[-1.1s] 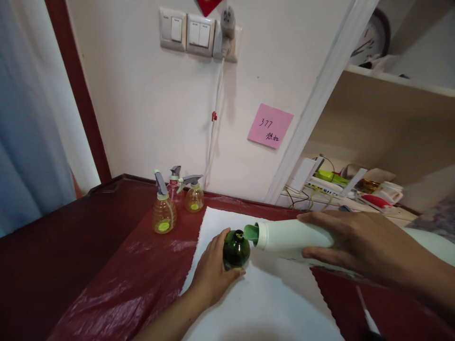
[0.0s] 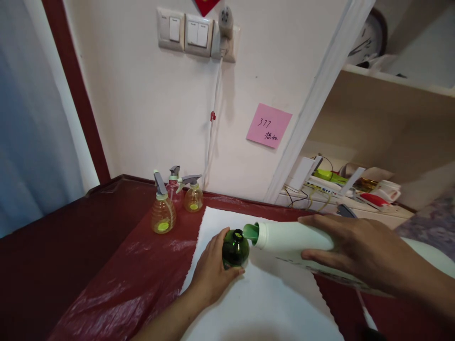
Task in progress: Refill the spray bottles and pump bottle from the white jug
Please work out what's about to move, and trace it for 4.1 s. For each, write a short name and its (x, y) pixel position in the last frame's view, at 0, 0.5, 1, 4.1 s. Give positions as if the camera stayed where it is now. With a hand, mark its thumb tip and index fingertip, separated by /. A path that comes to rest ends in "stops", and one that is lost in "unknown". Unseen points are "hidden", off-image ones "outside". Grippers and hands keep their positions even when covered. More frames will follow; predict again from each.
white detergent jug: (334, 249) (327, 257) (292, 220) (277, 220)
left hand: (236, 269)/(228, 229) (236, 265)/(227, 228) (237, 258)/(226, 226) unknown
right hand: (308, 244)/(300, 223) (323, 231)/(321, 215) (319, 209)/(322, 202) outside

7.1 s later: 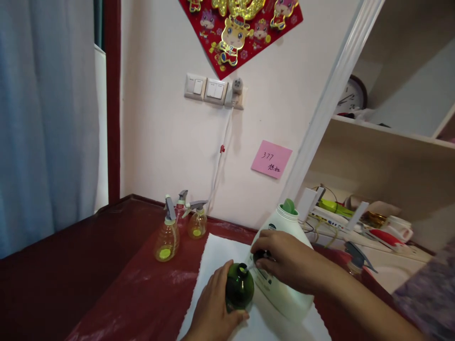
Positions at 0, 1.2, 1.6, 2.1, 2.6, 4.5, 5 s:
black pump head with tube: (262, 256) (247, 265) (246, 260) (246, 261) (244, 261) (245, 253) (247, 254)
left hand: (237, 318)/(229, 262) (234, 319)/(229, 263) (235, 314)/(231, 262) (235, 312)/(229, 262) (232, 309)/(229, 262) unknown
right hand: (259, 263)/(252, 261) (262, 281)/(264, 279) (240, 268)/(240, 256) (247, 269)/(244, 256) (243, 271)/(247, 254) (242, 274)/(248, 250) unknown

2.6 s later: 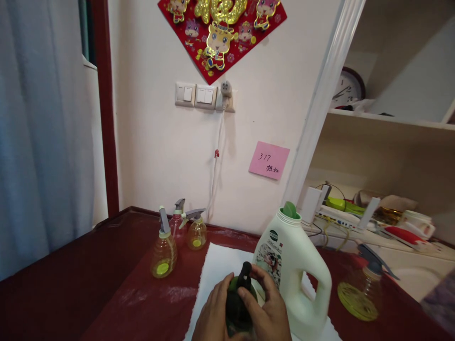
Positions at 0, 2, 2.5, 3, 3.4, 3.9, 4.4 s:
dark green round bottle: (238, 306) hidden hidden (235, 297) (240, 301) (240, 306) outside
black pump head with tube: (245, 275) (245, 265) (247, 267) (249, 268) (249, 272) (252, 277) (300, 306)

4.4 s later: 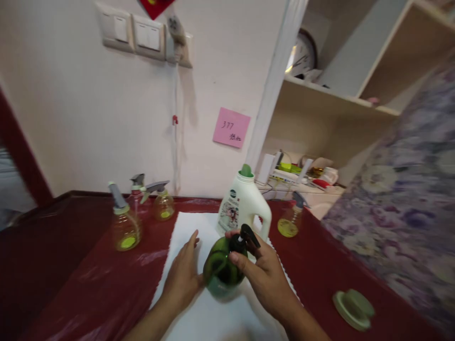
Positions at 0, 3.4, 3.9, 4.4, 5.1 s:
dark green round bottle: (224, 268) (311, 245) stops
black pump head with tube: (245, 238) (324, 225) stops
yellow ribbed spray bottle: (126, 232) (126, 232) (126, 231) (180, 257) (187, 281)
grey and pale green spray head: (118, 198) (118, 198) (119, 201) (193, 222) (209, 250)
left hand: (211, 268)/(197, 232) (138, 249)/(130, 240) (139, 229)/(113, 215) (189, 258)/(176, 230) (188, 277)/(187, 250)

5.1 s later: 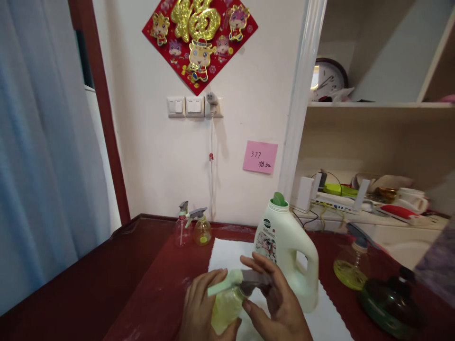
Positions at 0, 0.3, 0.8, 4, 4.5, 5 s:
white detergent jug: (286, 253) (286, 253) (286, 253) (286, 253) (284, 254) (320, 283)
yellow ribbed spray bottle: (226, 309) (226, 305) (224, 300) (236, 291) stops
grey and pale green spray head: (245, 280) (260, 296) (275, 303) outside hidden hidden
left hand: (227, 307)/(225, 276) (227, 308)/(224, 276) (228, 306)/(221, 271) (241, 300)/(227, 269) (241, 304)/(229, 269) (241, 307)/(229, 270)
right hand: (246, 300)/(252, 258) (241, 293)/(253, 262) (250, 290)/(254, 271) (326, 275)/(320, 250) (295, 243)/(303, 235) (320, 252)/(318, 226)

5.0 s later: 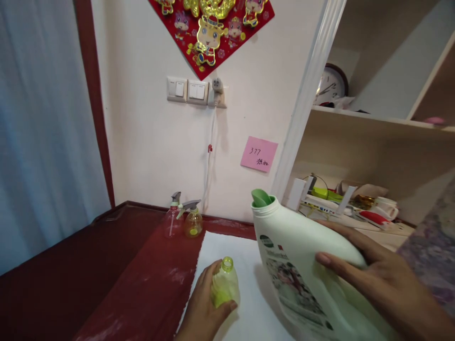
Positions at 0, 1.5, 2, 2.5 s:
white detergent jug: (313, 279) (296, 283) (292, 280) (290, 277)
yellow ribbed spray bottle: (225, 285) (222, 267) stops
left hand: (229, 300)/(220, 263) (225, 282)/(219, 250) stops
right hand: (317, 250)/(314, 225) (287, 279)/(279, 245) (282, 267)/(274, 241) (280, 264)/(274, 246)

